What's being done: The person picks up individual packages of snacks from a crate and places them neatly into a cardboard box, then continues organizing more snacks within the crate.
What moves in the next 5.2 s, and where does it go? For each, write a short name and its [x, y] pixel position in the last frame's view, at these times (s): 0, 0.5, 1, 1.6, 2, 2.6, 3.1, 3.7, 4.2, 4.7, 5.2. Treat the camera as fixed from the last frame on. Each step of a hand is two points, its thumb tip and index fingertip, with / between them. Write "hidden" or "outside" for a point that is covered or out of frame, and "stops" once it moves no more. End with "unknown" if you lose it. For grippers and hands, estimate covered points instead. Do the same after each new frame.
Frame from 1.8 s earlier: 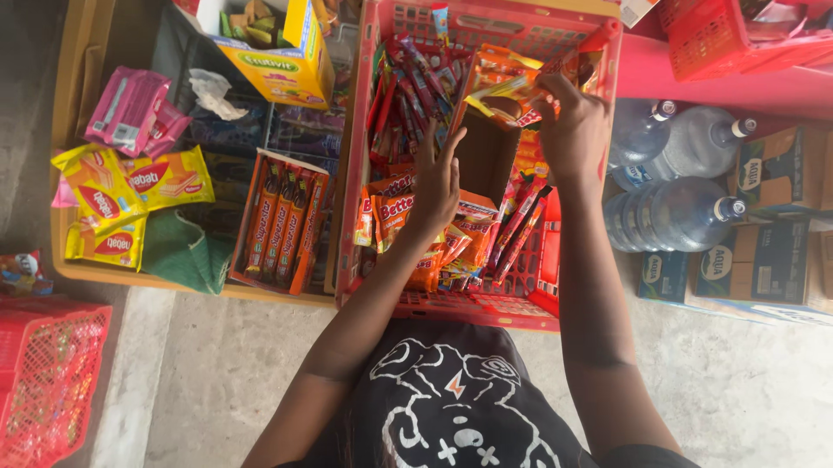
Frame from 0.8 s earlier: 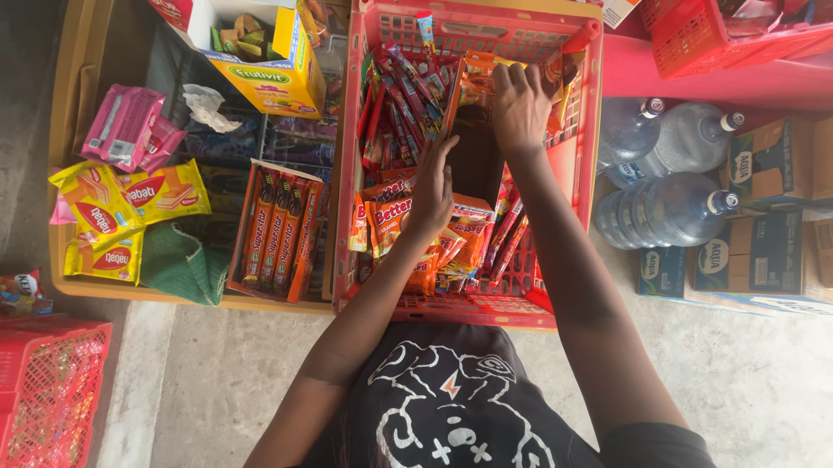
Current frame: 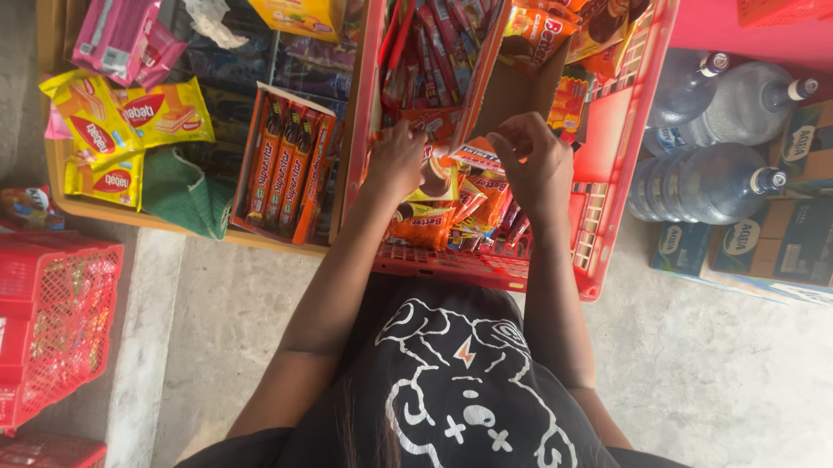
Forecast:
orange Better biscuit packet: [429, 179] [406, 162] [550, 55] [527, 32] [510, 41] [517, 29] [529, 48] [529, 48] [529, 48] [529, 48] hidden
orange Better biscuit packet: hidden hidden hidden [390, 146] [390, 146] [390, 146] [390, 146] [432, 145] [425, 136] [518, 91] [509, 51]
left hand: [419, 180]/[419, 138] [388, 155]/[384, 139] [481, 95]/[455, 36] [449, 109]/[435, 77] [456, 109]/[446, 84] [461, 115]/[452, 88] [467, 117]/[453, 93] [417, 187]/[420, 116] [405, 155]/[396, 131] [502, 118]/[495, 73] [475, 119]/[475, 87]
right hand: [492, 136]/[506, 131] [500, 135]/[511, 132] [563, 79]/[588, 60] [554, 35]/[554, 20] [532, 43]/[522, 26] [527, 52]/[534, 55] [541, 35]/[578, 25] [522, 113]/[549, 100] [529, 120]/[555, 102] [563, 83]/[568, 73] [520, 57]/[527, 54]

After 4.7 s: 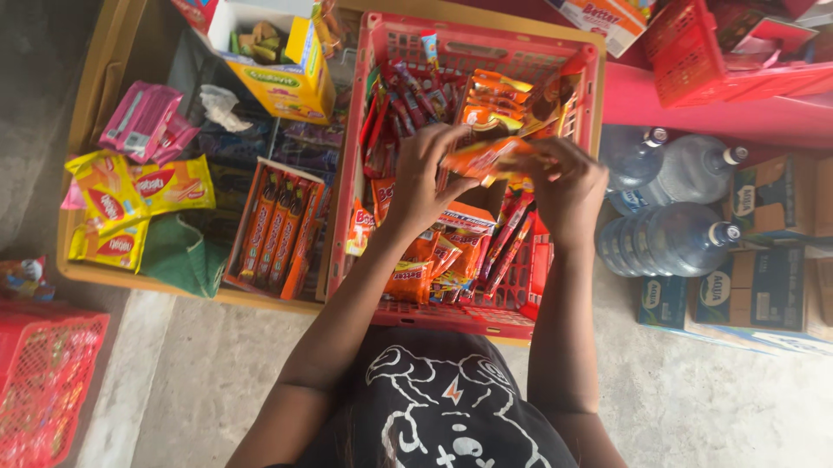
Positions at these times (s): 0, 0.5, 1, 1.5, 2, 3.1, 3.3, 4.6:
orange Better biscuit packet: [487, 157] [484, 128] [481, 126] [482, 134] [482, 134] hidden hidden hidden
orange Better biscuit packet: [384, 198] [384, 198] [384, 198] [384, 198] [410, 193] [477, 140] [474, 141] [472, 134]
left hand: [479, 180]/[471, 144] [459, 182]/[458, 156] [458, 186]/[457, 162] [417, 160]/[413, 139] [410, 197]/[403, 172] [457, 190]/[448, 155] [460, 191]/[451, 159] [407, 247]/[412, 223]
right hand: [526, 151]/[529, 144] [495, 132]/[501, 130] [486, 130]/[493, 121] [505, 121]/[553, 87] [496, 170]/[517, 147] [521, 134]/[522, 134] [513, 137]/[509, 134] [469, 188]/[482, 167]

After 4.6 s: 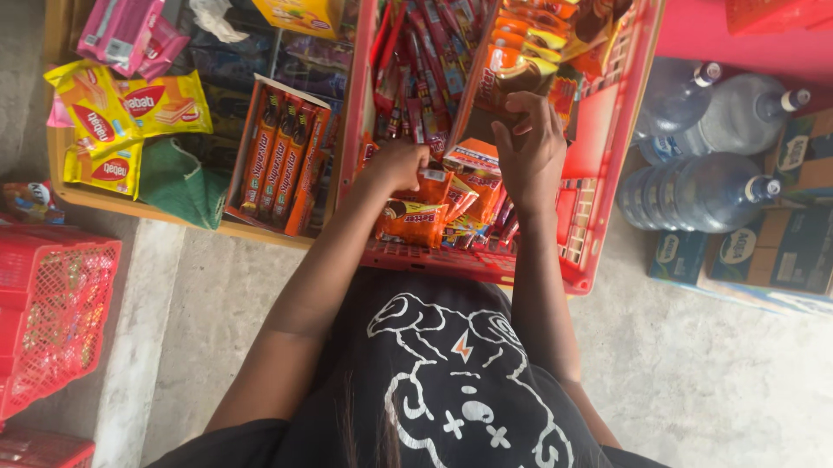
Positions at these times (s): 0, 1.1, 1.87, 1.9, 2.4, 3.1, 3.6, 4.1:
orange Better biscuit packet: [424, 182] [482, 139] [531, 80] [529, 80] [509, 91] [514, 74] [514, 78] [517, 56]
orange Better biscuit packet: [370, 164] [370, 164] [370, 164] [370, 164] [370, 164] [370, 164] [370, 164] [387, 160]
left hand: [417, 191]/[423, 165] [461, 152]/[444, 162] [478, 158]/[482, 107] [478, 158]/[481, 104] [478, 159]/[474, 99] [479, 161]/[481, 103] [472, 162]/[479, 105] [412, 162]/[414, 133]
right hand: [495, 127]/[513, 102] [533, 125]/[517, 106] [564, 92]/[582, 81] [563, 93]/[581, 83] [521, 96]/[532, 87] [527, 88]/[541, 79] [527, 87]/[540, 75] [500, 113]/[518, 86]

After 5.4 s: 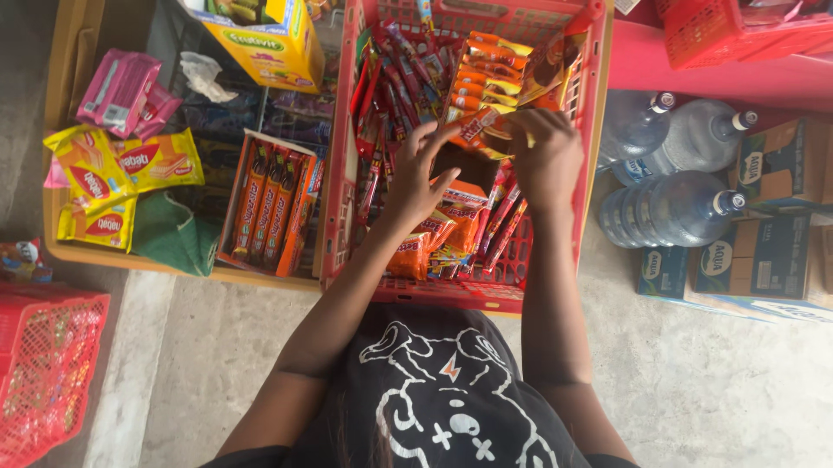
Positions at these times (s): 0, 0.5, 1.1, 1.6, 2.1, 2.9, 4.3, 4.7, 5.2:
orange Better cardboard box: [479, 117] [479, 117] [479, 117] [479, 117] [466, 109] [434, 95] stops
orange Better biscuit packet: [482, 133] [470, 126] [471, 127] [422, 99] stops
orange Better biscuit packet: [547, 68] [547, 68] [547, 68] [547, 68] [547, 68] [550, 63] [428, 123] [432, 137] [432, 137]
left hand: [461, 169]/[452, 124] [450, 169]/[443, 131] [456, 175]/[451, 141] [461, 147]/[431, 96] [416, 137]/[414, 127] [406, 140]/[381, 103] [409, 141]/[409, 119] [415, 142]/[411, 119] [418, 142]/[416, 119]
right hand: [514, 122]/[511, 118] [476, 121]/[466, 123] [477, 127]/[480, 116] [545, 152]/[544, 141] [540, 173]/[542, 163] [523, 98]/[550, 66] [442, 127]/[447, 114] [498, 88]/[512, 74] [524, 108]/[544, 92]

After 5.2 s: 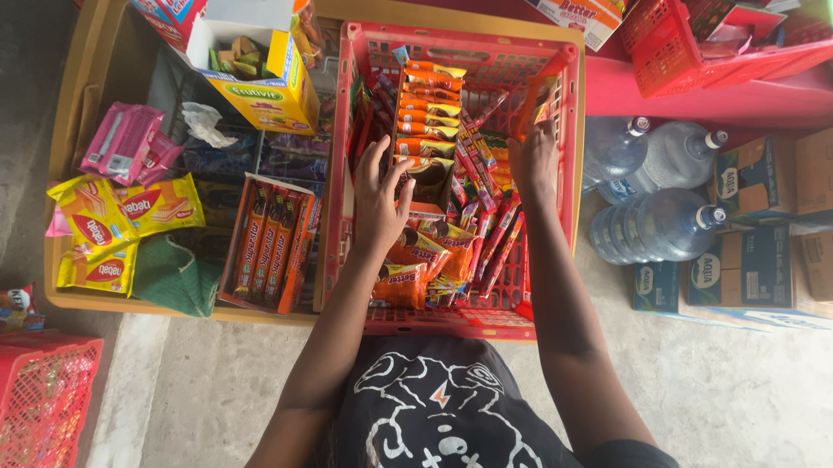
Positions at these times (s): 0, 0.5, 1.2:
orange Better biscuit packet: [534, 109] [437, 162] [446, 180]
left hand: [412, 181]/[409, 160] [418, 185]/[425, 155] [426, 188]/[431, 169]
right hand: [511, 139]/[529, 123] [434, 207]/[415, 191] [451, 184]/[459, 164]

